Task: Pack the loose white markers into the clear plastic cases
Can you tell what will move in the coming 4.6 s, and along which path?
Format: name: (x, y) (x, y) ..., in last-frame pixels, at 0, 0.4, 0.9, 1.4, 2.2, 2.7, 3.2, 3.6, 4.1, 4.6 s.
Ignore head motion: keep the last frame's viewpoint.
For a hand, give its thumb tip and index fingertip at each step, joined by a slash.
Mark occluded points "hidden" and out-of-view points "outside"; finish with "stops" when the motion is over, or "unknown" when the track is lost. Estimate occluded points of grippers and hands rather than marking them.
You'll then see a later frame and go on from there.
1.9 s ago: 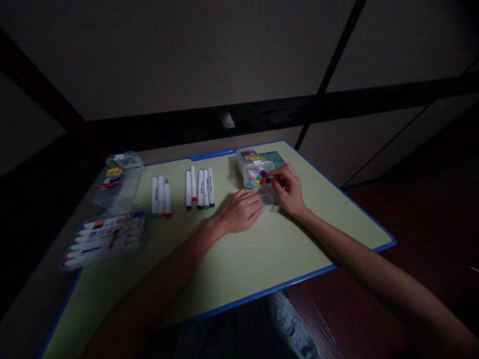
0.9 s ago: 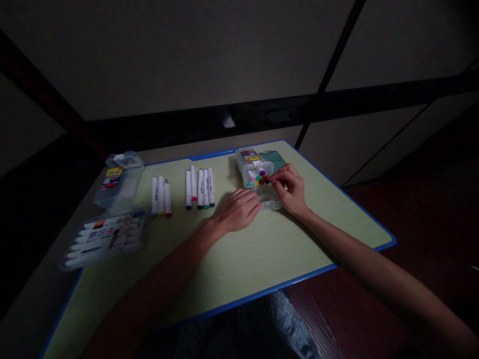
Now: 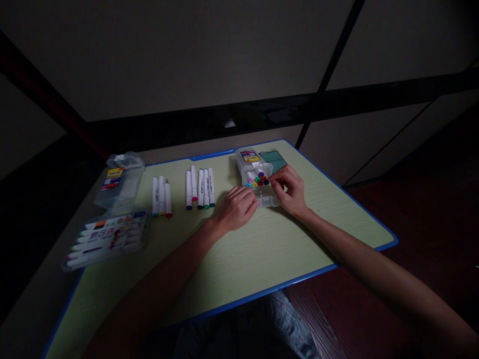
left hand: (259, 202)/(254, 206) (259, 202)/(258, 198) (258, 201)/(256, 192) (255, 200)/(256, 190) (254, 196)/(253, 185) (254, 196)/(254, 184) (253, 195)/(251, 178) stops
right hand: (272, 180)/(268, 184) (273, 179)/(269, 183) (271, 181)/(268, 184) (271, 180)/(269, 182) (270, 176)/(268, 179) (270, 175)/(267, 172) (271, 174)/(266, 173) (272, 173)/(267, 174) (273, 172)/(270, 178) (273, 172)/(272, 180)

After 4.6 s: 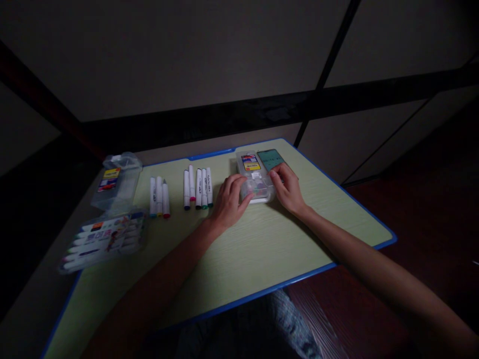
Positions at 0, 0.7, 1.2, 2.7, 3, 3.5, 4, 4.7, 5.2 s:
right hand: (271, 171)/(270, 180) (270, 174)/(257, 175) (269, 174)/(258, 173) (258, 194)/(254, 180) (260, 194)/(254, 179) (260, 194)/(253, 180) (261, 194)/(254, 181) (260, 194)/(253, 182) (261, 192)/(258, 178)

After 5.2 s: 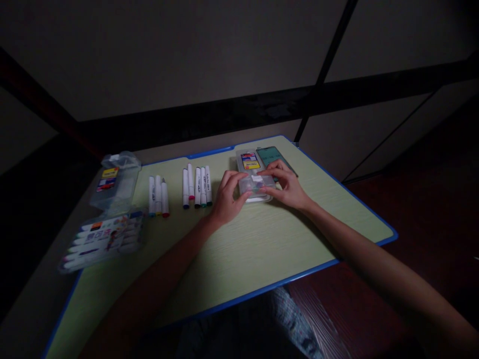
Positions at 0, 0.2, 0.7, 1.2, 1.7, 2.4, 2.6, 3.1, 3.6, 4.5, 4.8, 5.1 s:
clear plastic case filled with markers: (254, 174) (254, 175) (254, 174) (254, 175) (253, 174) (252, 174) (251, 173) (253, 175) (259, 177) (270, 185) stops
left hand: (250, 191)/(249, 177) (250, 190)/(251, 177) (250, 191)/(255, 180) (249, 191)/(255, 181) (249, 192)/(252, 177) (247, 190)/(242, 176) (246, 190)/(240, 175) (235, 181)/(236, 173) (231, 176)/(230, 171) (227, 173)/(234, 167) (226, 179)/(241, 174) (234, 190)/(242, 173)
right hand: (260, 190)/(257, 176) (260, 190)/(257, 177) (260, 190)/(256, 179) (261, 190)/(258, 185) (260, 189)/(258, 182) (255, 193)/(269, 185) (255, 193)/(269, 186) (257, 191)/(272, 184) (274, 180)/(280, 179) (314, 171)/(298, 172) (315, 164)/(294, 167) (318, 158)/(293, 161)

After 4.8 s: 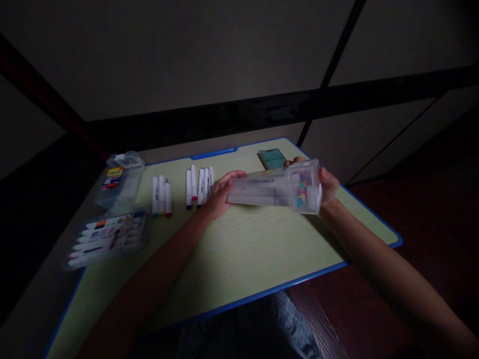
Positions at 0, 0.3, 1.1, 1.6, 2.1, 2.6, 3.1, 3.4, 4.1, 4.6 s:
clear plastic case filled with markers: (275, 187) (276, 185) (256, 164) (238, 162) (234, 164) (235, 165) (242, 165) (232, 160) (228, 161) (241, 164)
small bunch of white markers: (162, 196) (162, 196) (162, 196) (162, 196) (162, 196) (162, 196) (162, 196) (162, 196) (154, 193) (169, 187)
larger bunch of white markers: (200, 187) (200, 187) (200, 187) (191, 187) (189, 188) stops
left hand: (230, 180)/(244, 175) (237, 191)/(245, 175) (234, 180)/(226, 166) (231, 176)/(215, 166) (233, 178)/(216, 168) (233, 180)/(218, 168) (243, 185)/(228, 169) (235, 182)/(219, 167) (186, 181)/(174, 171) (180, 192)/(181, 182)
right hand: (320, 167)/(298, 169) (322, 161)/(297, 163) (298, 155)/(275, 159) (273, 172)/(261, 166) (261, 187)/(252, 172) (258, 189)/(250, 173) (255, 172)/(255, 167) (233, 164)/(237, 158) (233, 162)/(234, 155) (247, 163)/(245, 155)

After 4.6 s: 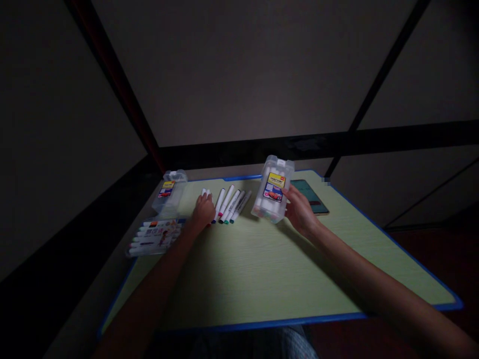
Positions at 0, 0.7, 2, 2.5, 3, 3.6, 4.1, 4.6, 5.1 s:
clear plastic case filled with markers: (273, 189) (259, 193) (194, 191) (193, 189) (192, 187) (191, 188) (191, 187) (187, 187) (175, 189)
empty clear plastic case: (170, 193) (170, 193) (171, 193) (173, 190) (173, 189) (172, 189) (166, 177) (158, 170) (148, 163)
small bunch of white markers: (206, 200) (226, 216) (215, 204) stops
larger bunch of white markers: (231, 205) (241, 207) (236, 203) stops
left hand: (213, 206)/(214, 197) (231, 204)/(232, 199) (181, 194)/(172, 188) (179, 201)/(171, 189) (180, 200)/(166, 186) (180, 199)/(164, 188) (175, 188)/(151, 170) unknown
right hand: (280, 189)/(277, 182) (267, 190)/(263, 184) (200, 189)/(203, 185) unknown

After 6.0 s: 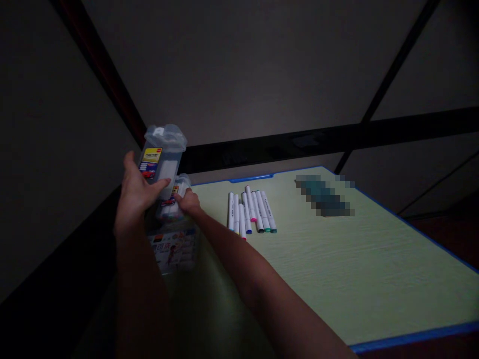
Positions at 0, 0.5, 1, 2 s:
empty clear plastic case: (168, 162) (180, 159) (233, 169) (273, 200)
right hand: (173, 194)/(181, 193) (189, 183)/(187, 173) (257, 192)/(254, 175) (302, 202)/(290, 194)

